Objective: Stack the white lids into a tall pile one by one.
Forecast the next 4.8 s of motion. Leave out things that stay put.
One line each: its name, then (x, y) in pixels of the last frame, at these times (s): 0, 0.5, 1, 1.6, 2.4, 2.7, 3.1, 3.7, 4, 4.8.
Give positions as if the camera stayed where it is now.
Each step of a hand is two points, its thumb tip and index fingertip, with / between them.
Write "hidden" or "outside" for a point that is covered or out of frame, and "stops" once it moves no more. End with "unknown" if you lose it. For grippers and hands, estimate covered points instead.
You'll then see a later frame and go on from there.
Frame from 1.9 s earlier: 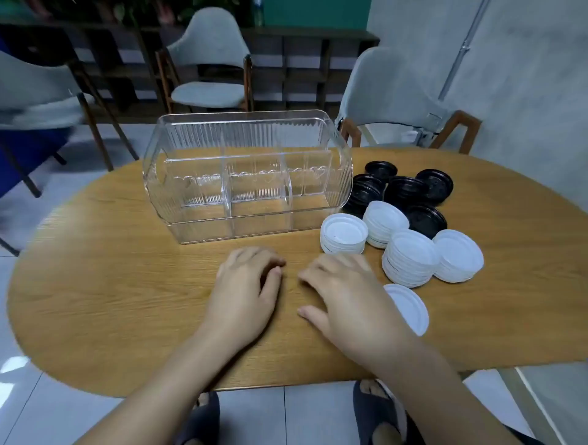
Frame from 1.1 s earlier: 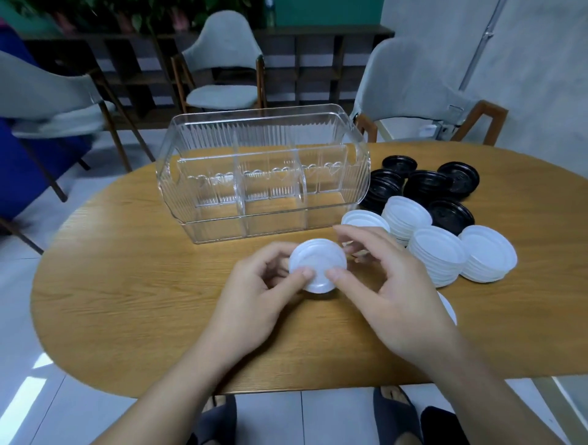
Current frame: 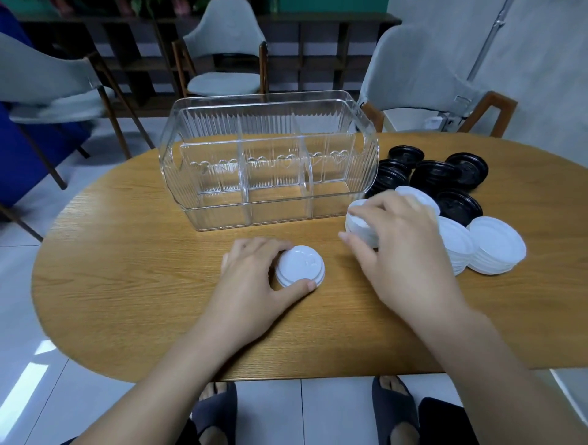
white plastic cup lid: (361, 214) (359, 214) (355, 221) (305, 225) (292, 250) (291, 261) (293, 264) stops
left hand: (314, 283)/(293, 246) (309, 277)/(291, 241) (309, 281)/(290, 244) (309, 264)/(283, 201) (312, 282)/(283, 236) (310, 295)/(284, 238) (308, 292)/(288, 242) (296, 290)/(288, 240) (296, 291)/(286, 239) (317, 284)/(300, 243)
right hand: (345, 234)/(353, 217) (356, 228)/(367, 247) (344, 235)/(359, 241) (335, 228)/(320, 235) (296, 270)/(305, 229) (295, 280)/(302, 239) (295, 281)/(306, 242) (293, 285)/(306, 244) (295, 280)/(309, 241) (353, 249)/(356, 251)

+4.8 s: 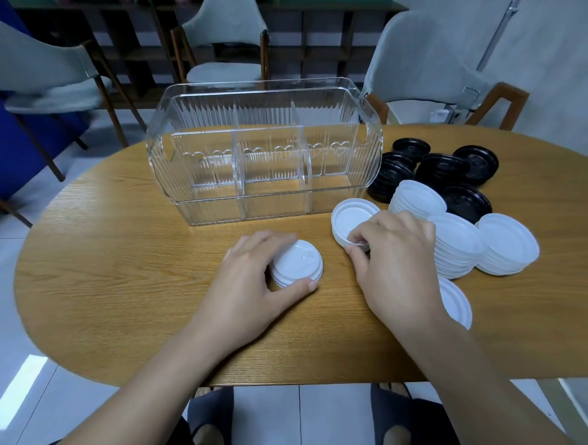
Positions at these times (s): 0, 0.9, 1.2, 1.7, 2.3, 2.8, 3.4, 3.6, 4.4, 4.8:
white plastic cup lid: (355, 221) (310, 244) (294, 238) (296, 249) (288, 260) (284, 260) stops
left hand: (314, 283)/(297, 240) (309, 275)/(298, 206) (310, 273)/(281, 214) (310, 275)/(279, 233) (315, 302)/(278, 219) (305, 288)/(273, 221) (301, 290)/(284, 237) (305, 289)/(286, 239) (307, 281)/(286, 232) (306, 280)/(287, 230)
right hand: (353, 247)/(356, 248) (339, 224)/(330, 243) (312, 244)/(319, 211) (293, 272)/(309, 214) (291, 274)/(303, 237) (289, 274)/(298, 222) (283, 272)/(307, 248) (284, 274)/(307, 243) (344, 253)/(348, 254) (333, 247)/(345, 255)

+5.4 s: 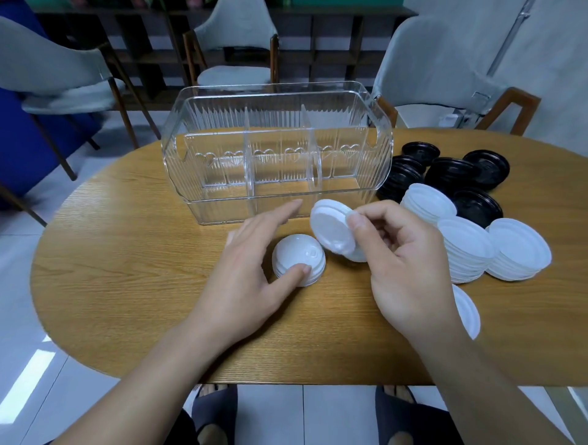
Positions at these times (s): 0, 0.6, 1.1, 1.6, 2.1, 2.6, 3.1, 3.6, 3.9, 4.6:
white plastic cup lid: (334, 227) (307, 231) (315, 235) (303, 252) (301, 259) stops
white plastic cup lid: (356, 254) (356, 254) (356, 254) (356, 254) (356, 254) (356, 254) (356, 254) (356, 254) (356, 238) (355, 236)
left hand: (304, 266)/(294, 203) (287, 234)/(285, 238) (295, 259)/(276, 218) (310, 289)/(280, 213) (304, 289)/(278, 209) (305, 290)/(281, 214) (309, 291)/(288, 223) (318, 285)/(297, 228) (315, 282)/(300, 233) (311, 278)/(297, 232)
right hand: (357, 221)/(347, 232) (310, 261)/(326, 208) (314, 258)/(330, 213) (301, 269)/(312, 224) (297, 268)/(304, 232) (299, 273)/(307, 222) (301, 274)/(307, 224) (325, 255)/(327, 222) (346, 263)/(350, 251) (353, 243)/(357, 248)

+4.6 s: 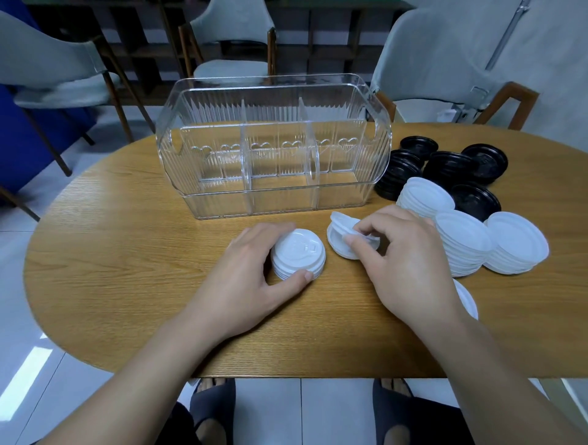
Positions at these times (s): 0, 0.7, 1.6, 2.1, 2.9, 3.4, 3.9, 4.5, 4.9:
white plastic cup lid: (353, 228) (315, 242) (312, 233) (300, 252) (302, 255) (303, 255) (301, 248) stops
white plastic cup lid: (343, 245) (343, 245) (343, 245) (343, 245) (343, 245) (343, 245) (356, 235) (344, 213) (317, 232)
left hand: (309, 271)/(295, 226) (315, 270)/(300, 205) (319, 281)/(285, 221) (306, 287)/(284, 206) (301, 290)/(284, 212) (304, 288)/(287, 211) (311, 272)/(299, 217) (299, 278)/(299, 235) (315, 271)/(295, 196)
right hand: (351, 236)/(355, 241) (348, 222)/(324, 224) (309, 256)/(323, 212) (297, 272)/(305, 226) (294, 275)/(303, 232) (299, 278)/(307, 216) (346, 246)/(342, 223) (347, 225)/(355, 238) (348, 217)/(328, 231)

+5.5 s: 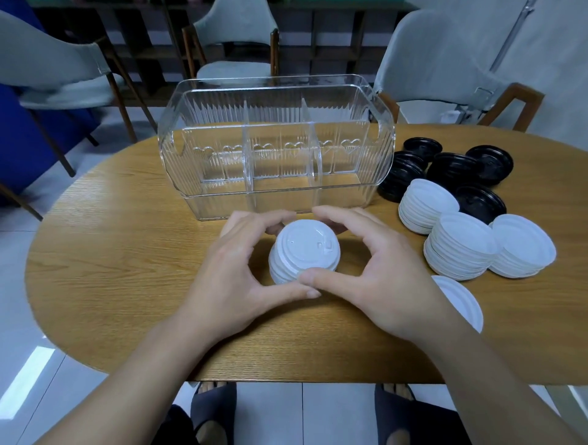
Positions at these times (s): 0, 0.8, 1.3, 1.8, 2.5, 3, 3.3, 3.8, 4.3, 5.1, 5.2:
white plastic cup lid: (308, 246) (293, 260) (300, 260) (306, 265) (398, 292) (398, 292) (398, 292) (398, 292) (398, 292) hidden hidden
white plastic cup lid: (459, 302) (459, 302) (459, 302) (459, 302) (469, 314) (475, 321) (432, 298) (376, 226) (335, 222) (320, 246) (317, 250)
left hand: (317, 294)/(295, 214) (308, 301)/(281, 196) (308, 298)/(292, 212) (323, 311)/(305, 232) (367, 304)/(343, 246) (393, 313)/(364, 249) (366, 299)/(336, 238) (354, 279)/(321, 206) (338, 251)/(315, 201) (331, 294)/(292, 194) (328, 289)/(292, 194)
right hand: (305, 276)/(315, 215) (290, 283)/(294, 233) (290, 283)/(301, 236) (297, 288)/(303, 233) (367, 281)/(366, 252) (412, 325)/(448, 323) (395, 300)/(413, 311) (389, 232)/(384, 234) (343, 251)/(346, 227) (317, 263)/(327, 220) (313, 268)/(321, 225)

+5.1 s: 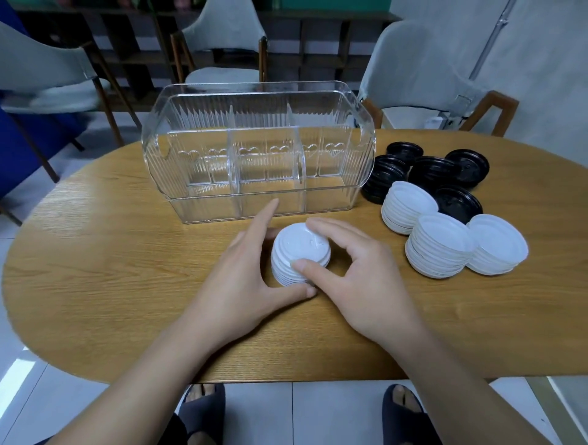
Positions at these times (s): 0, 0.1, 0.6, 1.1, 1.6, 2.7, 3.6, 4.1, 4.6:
white plastic cup lid: (302, 246) (300, 250) (296, 251) (304, 253) (308, 254) (349, 251) stops
white plastic cup lid: (444, 235) (444, 235) (444, 235) (444, 235) (444, 235) (434, 230) (407, 229) (435, 213) (352, 223)
left hand: (315, 293)/(276, 196) (312, 288)/(276, 196) (306, 286)/(282, 218) (316, 290)/(293, 217) (323, 289)/(306, 223) (356, 277)/(343, 222) (355, 276)/(342, 220) (355, 276)/(340, 220) (351, 263)/(321, 186)
right hand: (300, 263)/(310, 221) (297, 268)/(305, 226) (292, 270)/(302, 229) (302, 272)/(313, 223) (312, 272)/(321, 221) (423, 246)/(432, 251) (425, 229)/(425, 229) (424, 237)/(429, 238) (388, 227)/(394, 204)

